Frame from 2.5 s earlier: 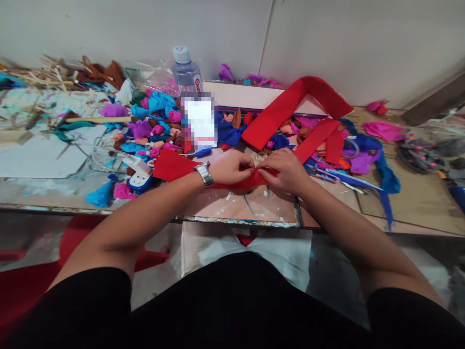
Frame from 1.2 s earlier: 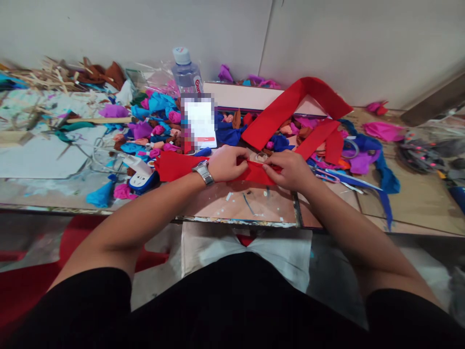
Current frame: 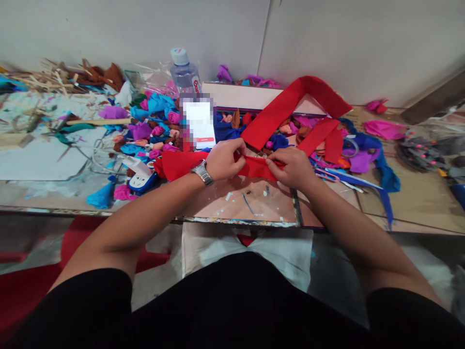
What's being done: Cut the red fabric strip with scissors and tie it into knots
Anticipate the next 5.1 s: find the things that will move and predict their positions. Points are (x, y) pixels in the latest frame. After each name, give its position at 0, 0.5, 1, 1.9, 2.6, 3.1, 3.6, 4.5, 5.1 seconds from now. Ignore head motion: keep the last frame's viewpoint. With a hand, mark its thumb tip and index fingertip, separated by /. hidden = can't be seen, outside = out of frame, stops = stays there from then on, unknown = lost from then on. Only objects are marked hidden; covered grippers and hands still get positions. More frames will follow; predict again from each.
long red fabric strip: (256, 169) (255, 167) (255, 164) (257, 184) (248, 185) (246, 185) (247, 184) (248, 183) (253, 180)
left hand: (242, 160)/(244, 157) (238, 155)/(244, 154) (237, 153)/(242, 156) (251, 174)/(248, 179) (252, 174)/(250, 178) (248, 172)/(252, 176) (252, 171)/(251, 176) (254, 167)/(250, 173) (254, 169)/(253, 171)
right hand: (267, 162)/(266, 165) (269, 159)/(268, 163) (271, 158)/(270, 162) (264, 164)/(264, 170) (257, 172)/(256, 173) (257, 172)/(252, 172) (258, 171)/(251, 170) (258, 168)/(257, 169) (260, 168)/(260, 169)

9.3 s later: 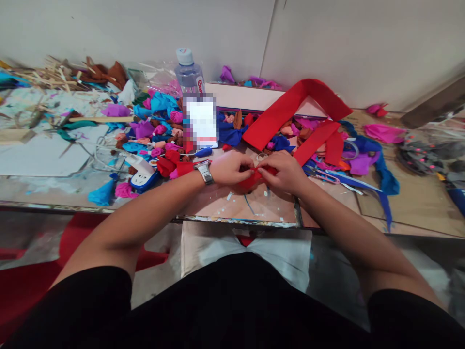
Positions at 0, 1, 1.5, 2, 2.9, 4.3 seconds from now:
long red fabric strip: (251, 182) (248, 182) (250, 181) (255, 171) (265, 184) (256, 189)
left hand: (252, 173)/(249, 177) (256, 171)/(252, 176) (255, 171)/(254, 174) (246, 164)/(245, 168) (240, 173)/(236, 175) (256, 175)/(252, 177)
right hand: (259, 171)/(257, 171) (259, 171)/(254, 171) (259, 170)/(258, 169) (267, 162)/(265, 162) (292, 164)/(293, 169) (261, 181)/(261, 181)

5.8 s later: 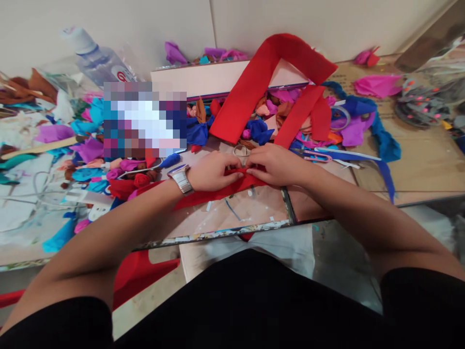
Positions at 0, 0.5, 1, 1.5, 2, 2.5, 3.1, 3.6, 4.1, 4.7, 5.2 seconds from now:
long red fabric strip: (241, 182) (241, 182) (238, 181) (237, 181) (244, 173) (245, 177) (242, 179) (241, 181) (240, 181) (243, 181) (240, 184)
left hand: (242, 175)/(237, 176) (243, 171)/(240, 174) (243, 166)/(240, 174) (242, 165)/(238, 173) (241, 167)/(242, 169) (243, 170)/(243, 173) (242, 171)/(239, 178) (241, 174)/(235, 180) (237, 174)/(230, 179) (237, 175)/(231, 180) (240, 177)/(235, 181)
right hand: (249, 172)/(249, 173) (250, 170)/(250, 172) (248, 167)/(247, 168) (247, 166)/(244, 167) (249, 165)/(247, 166) (250, 165)/(252, 168) (252, 169)/(251, 171) (249, 169)/(249, 171) (248, 169)/(249, 170) (254, 152)/(257, 155) (249, 172)/(248, 174)

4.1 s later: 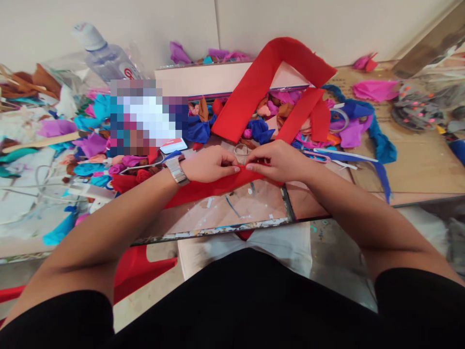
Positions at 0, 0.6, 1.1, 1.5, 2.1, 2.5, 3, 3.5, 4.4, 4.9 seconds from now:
left hand: (238, 171)/(231, 176) (238, 173)/(231, 178) (241, 175)/(236, 178) (240, 173)/(236, 178) (242, 168)/(239, 173) (241, 168)/(236, 173) (240, 167)/(237, 172) (239, 167)/(240, 170) stops
right hand: (249, 166)/(249, 168) (255, 151)/(258, 154) (249, 170)/(248, 172) (246, 169)/(245, 170) (245, 165)/(242, 166) (245, 166)/(242, 165) (245, 165)/(243, 167) (245, 166)/(245, 168) (248, 166)/(249, 169) (247, 163)/(249, 166)

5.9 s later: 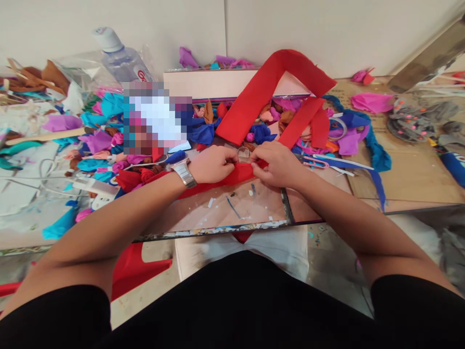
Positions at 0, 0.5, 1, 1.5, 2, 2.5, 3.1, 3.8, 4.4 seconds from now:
long red fabric strip: (243, 173) (243, 175) (243, 176) (238, 182) (238, 180) (238, 180) (239, 177) (244, 174) (246, 174)
left hand: (229, 167)/(234, 169) (234, 171)/(236, 174) (237, 170)/(236, 175) (243, 174)/(237, 179) (238, 173)/(237, 176) (245, 169)/(239, 177) (245, 168)/(239, 174) (245, 166)/(243, 171) (244, 167)/(242, 171)
right hand: (253, 165)/(254, 167) (250, 166)/(251, 168) (251, 166)/(251, 168) (247, 170)/(246, 171) (246, 169)/(244, 169) (246, 170)/(244, 170) (247, 168)/(247, 170) stops

